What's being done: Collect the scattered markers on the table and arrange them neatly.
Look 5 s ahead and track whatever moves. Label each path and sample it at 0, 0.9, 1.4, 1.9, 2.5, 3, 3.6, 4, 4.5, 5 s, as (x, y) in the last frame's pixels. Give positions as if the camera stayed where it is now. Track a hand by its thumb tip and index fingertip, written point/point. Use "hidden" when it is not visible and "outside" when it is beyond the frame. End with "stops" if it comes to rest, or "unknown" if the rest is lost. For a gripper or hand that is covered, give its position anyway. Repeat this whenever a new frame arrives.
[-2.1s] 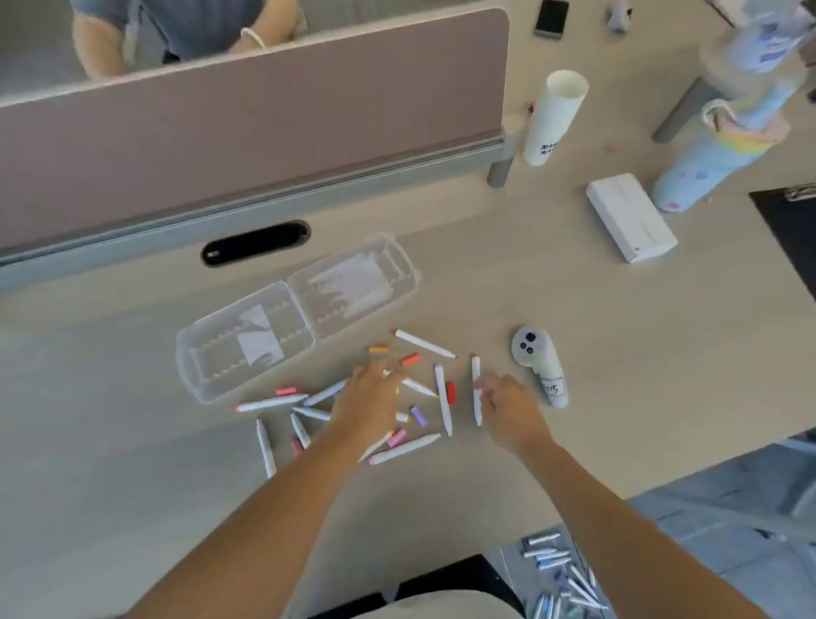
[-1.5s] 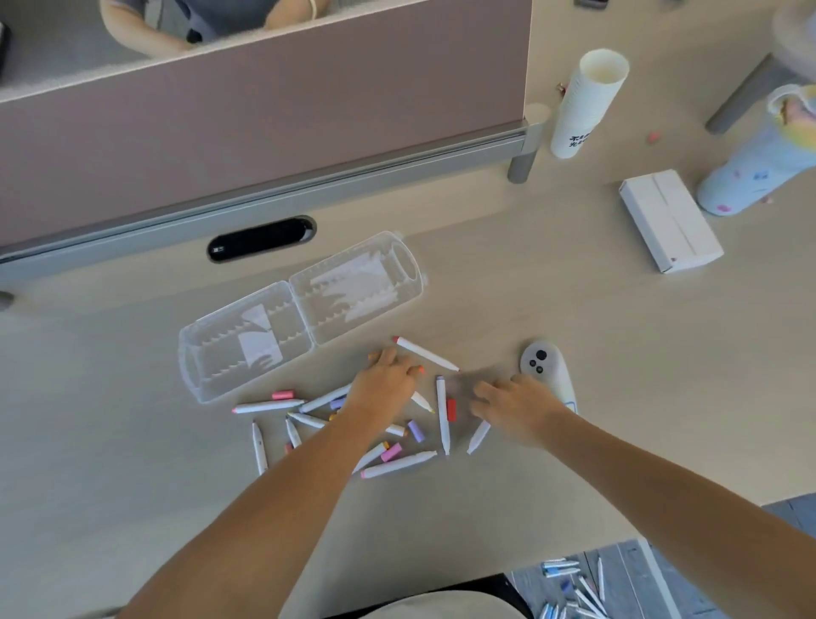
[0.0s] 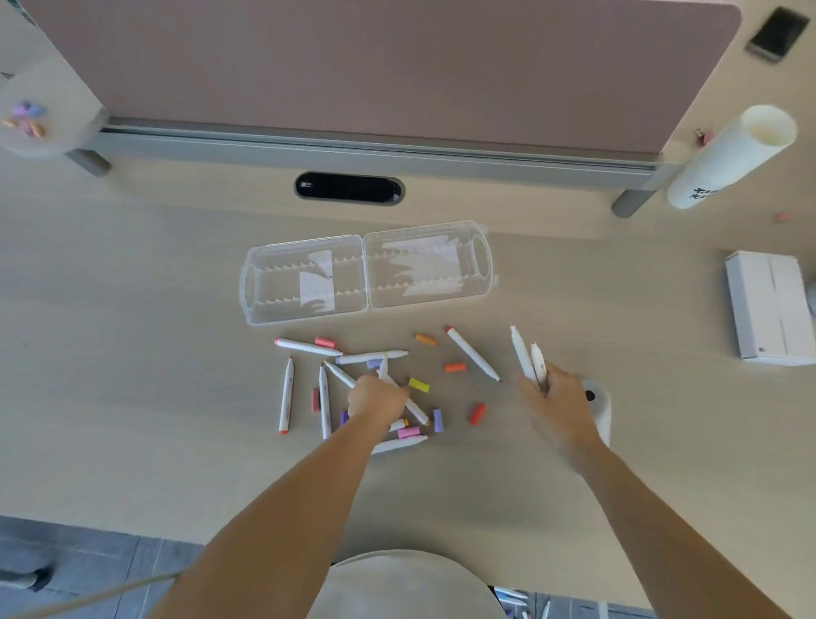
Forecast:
bunch of white markers: (384, 373) (338, 345) (373, 346) (320, 368) (266, 416) (322, 398) (318, 401) (274, 398) (275, 375) (289, 367)
bunch of white markers: (530, 361) (492, 326) (511, 348) (438, 409) (361, 443) (416, 415) (371, 378) (335, 370) (427, 425) (410, 457)
left hand: (404, 388)/(395, 396) (340, 361)/(337, 353) (370, 359)/(352, 356) (318, 408)/(315, 397) (277, 414)/(268, 436) (337, 418)/(315, 428) (326, 423)/(314, 435) (269, 427)/(269, 433) (279, 382)/(265, 387) (281, 388)/(276, 388)
right hand: (520, 379)/(540, 393) (486, 344)/(492, 333) (507, 369)/(507, 368) (425, 443)/(437, 445) (392, 434)/(381, 430) (411, 436)/(410, 439) (369, 394)/(379, 387) (347, 384)/(353, 373) (410, 434)/(410, 428) (395, 433)/(389, 454)

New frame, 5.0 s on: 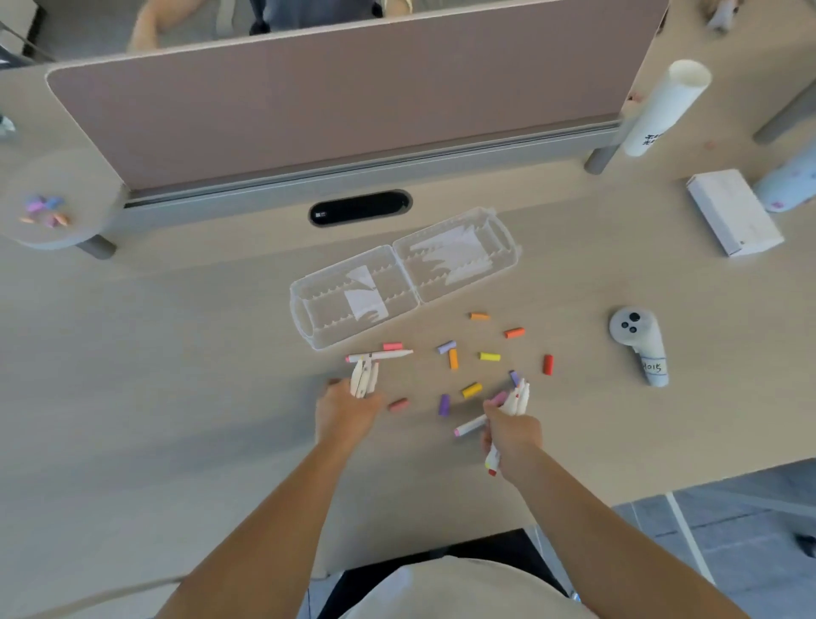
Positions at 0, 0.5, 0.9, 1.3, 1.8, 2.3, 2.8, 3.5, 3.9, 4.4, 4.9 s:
bunch of white markers: (363, 380) (384, 351) (398, 344) (418, 362) (449, 359) (422, 383) (394, 403) (452, 395) (421, 358) (428, 413) (422, 416)
bunch of white markers: (509, 419) (511, 422) (512, 403) (525, 369) (522, 313) (530, 320) (500, 362) (545, 336) (504, 321) (467, 400) (464, 406)
colored marker caps: (474, 365) (474, 365) (474, 365) (474, 365) (474, 365) (474, 365) (455, 370) (463, 339) (451, 326) stops
left hand: (373, 395)/(367, 398) (363, 362)/(369, 348) (409, 366)/(401, 367) (439, 367)/(443, 377) (469, 341)/(476, 360) (437, 366)/(437, 375) (415, 394)/(419, 400) (479, 392)/(478, 397) (440, 350)/(447, 349) (446, 409)/(447, 414) (444, 402)/(419, 413)
right hand: (487, 403)/(488, 423) (493, 425)/(496, 437) (495, 399)/(487, 406) (499, 354)/(500, 358) (489, 298)/(493, 318) (502, 319)/(510, 329) (477, 365)/(473, 375) (524, 340)/(523, 346) (483, 318)/(479, 322) (449, 401)/(454, 407) (470, 398)/(472, 404)

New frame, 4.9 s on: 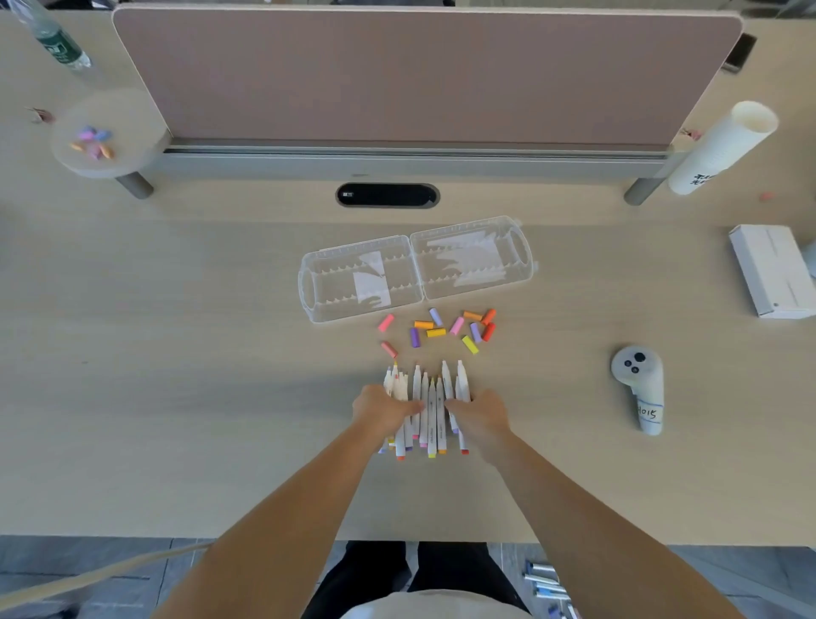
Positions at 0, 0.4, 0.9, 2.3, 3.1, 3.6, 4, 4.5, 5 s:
bunch of white markers: (400, 408) (398, 410) (399, 407) (393, 402) (396, 399) (394, 407) (395, 412) (400, 443) (392, 429)
bunch of white markers: (444, 408) (443, 410) (444, 410) (435, 404) (438, 403) (434, 413) (438, 419) (451, 446) (440, 419)
left hand: (425, 400)/(398, 405) (417, 396)/(389, 404) (395, 400)/(383, 407) (387, 446)/(391, 401) (423, 436)/(420, 392) (424, 443)/(419, 401) (421, 450)/(418, 412) (393, 452)/(385, 467) (432, 464)/(424, 428)
right hand: (451, 402)/(453, 408) (463, 407)/(461, 421) (475, 403)/(473, 411) (433, 462)/(425, 393) (424, 442)/(430, 396) (426, 443)/(432, 406) (434, 452)/(441, 415) (501, 454)/(499, 459) (452, 457)/(457, 420)

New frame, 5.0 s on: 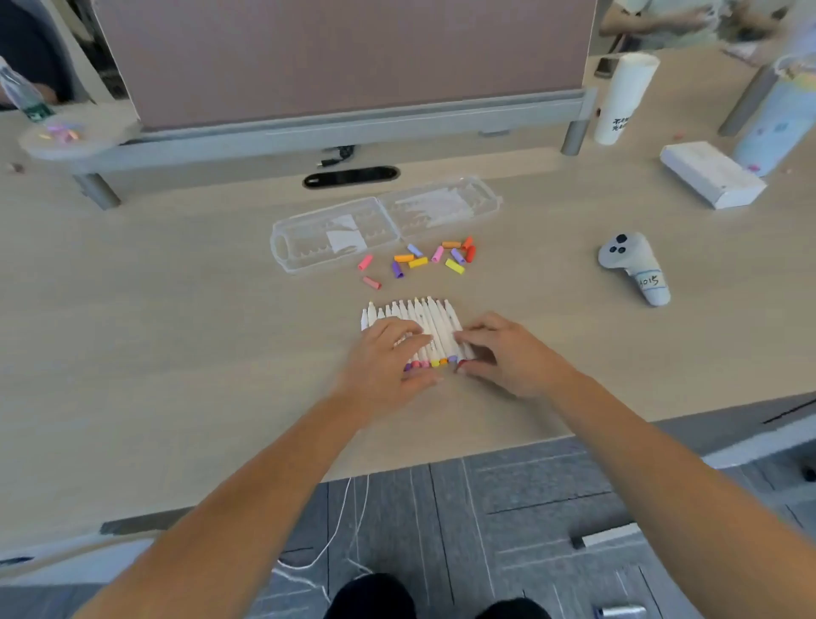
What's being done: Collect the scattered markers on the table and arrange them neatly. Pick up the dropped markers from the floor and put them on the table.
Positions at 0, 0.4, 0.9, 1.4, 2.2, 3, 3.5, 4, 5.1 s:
bunch of white markers: (386, 332) (374, 367) (371, 443) hidden hidden hidden hidden hidden hidden
bunch of white markers with blue and brown ends: hidden hidden hidden outside outside outside outside outside (604, 585)
left hand: (439, 371)/(423, 341) (445, 376)/(433, 356) outside outside outside outside outside outside (630, 608)/(620, 597)
right hand: (461, 368)/(458, 334) (491, 375)/(500, 347) outside outside outside outside outside outside outside

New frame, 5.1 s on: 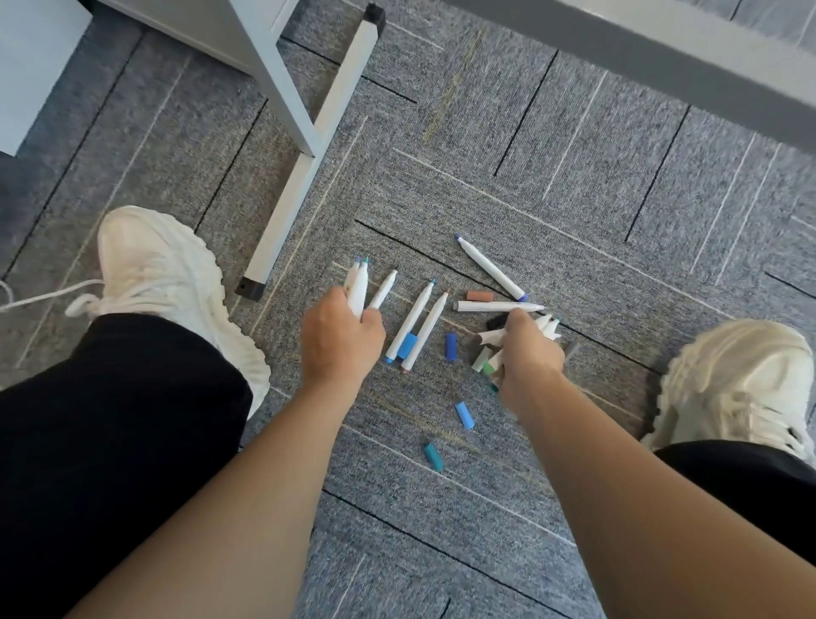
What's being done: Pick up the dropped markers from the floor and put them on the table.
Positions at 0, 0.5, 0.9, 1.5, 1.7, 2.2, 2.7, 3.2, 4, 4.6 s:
bunch of white markers with blue and brown ends: (357, 291) (371, 286) (371, 285) (429, 304) (428, 308) (423, 315) (379, 322) (25, 384) hidden hidden
bunch of white markers with green and gray ends: (523, 336) (506, 321) (503, 315) (523, 261) (484, 237) (501, 253) (502, 298) hidden hidden hidden
left hand: (366, 303)/(349, 301) (385, 303)/(364, 312) (377, 294)/(364, 295) (442, 320)/(416, 325) (438, 326)/(411, 320) (435, 322)/(410, 318) (390, 312)/(385, 328) unknown
right hand: (502, 321)/(497, 337) (478, 310)/(468, 304) (463, 287)/(467, 303) (492, 262)/(501, 270) (489, 265)/(498, 260) (493, 280)/(506, 288) (444, 314)/(464, 301) unknown

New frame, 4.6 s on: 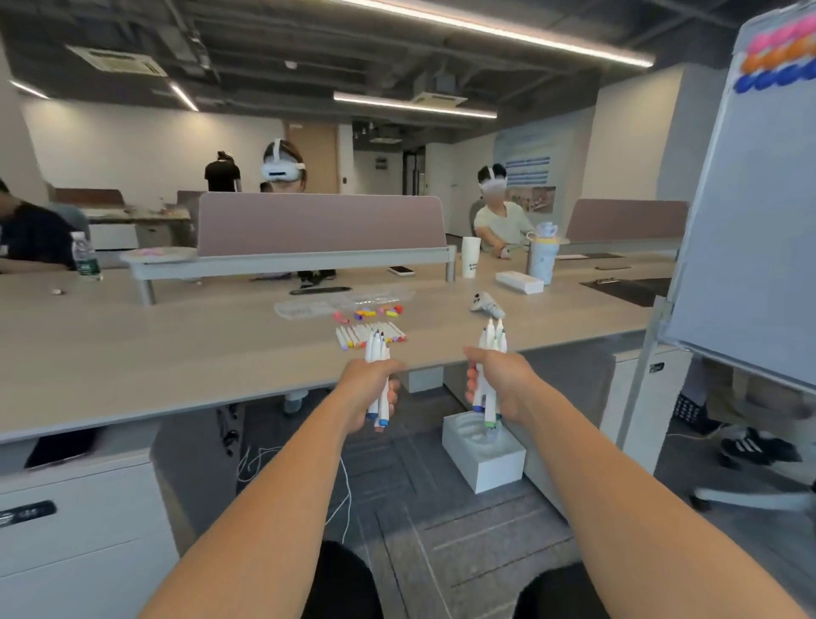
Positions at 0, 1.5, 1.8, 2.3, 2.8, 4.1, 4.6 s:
bunch of white markers with blue and brown ends: (379, 378) (318, 323) (318, 339) (322, 344) (322, 342) (330, 334) (329, 334)
bunch of white markers with green and gray ends: (490, 370) (415, 311) (412, 319) (409, 334) (404, 324) stops
left hand: (406, 367)/(397, 368) (327, 323)/(322, 333) (325, 334)/(314, 344) (329, 321)/(301, 332) (315, 306)/(297, 307) (350, 343)/(330, 328) (352, 341)/(329, 326)
right hand: (462, 353)/(469, 366) (402, 312)/(407, 320) (395, 317)/(405, 326) (401, 310)/(415, 324) (393, 335)/(396, 317) (399, 335)/(401, 324) (398, 337)/(397, 325)

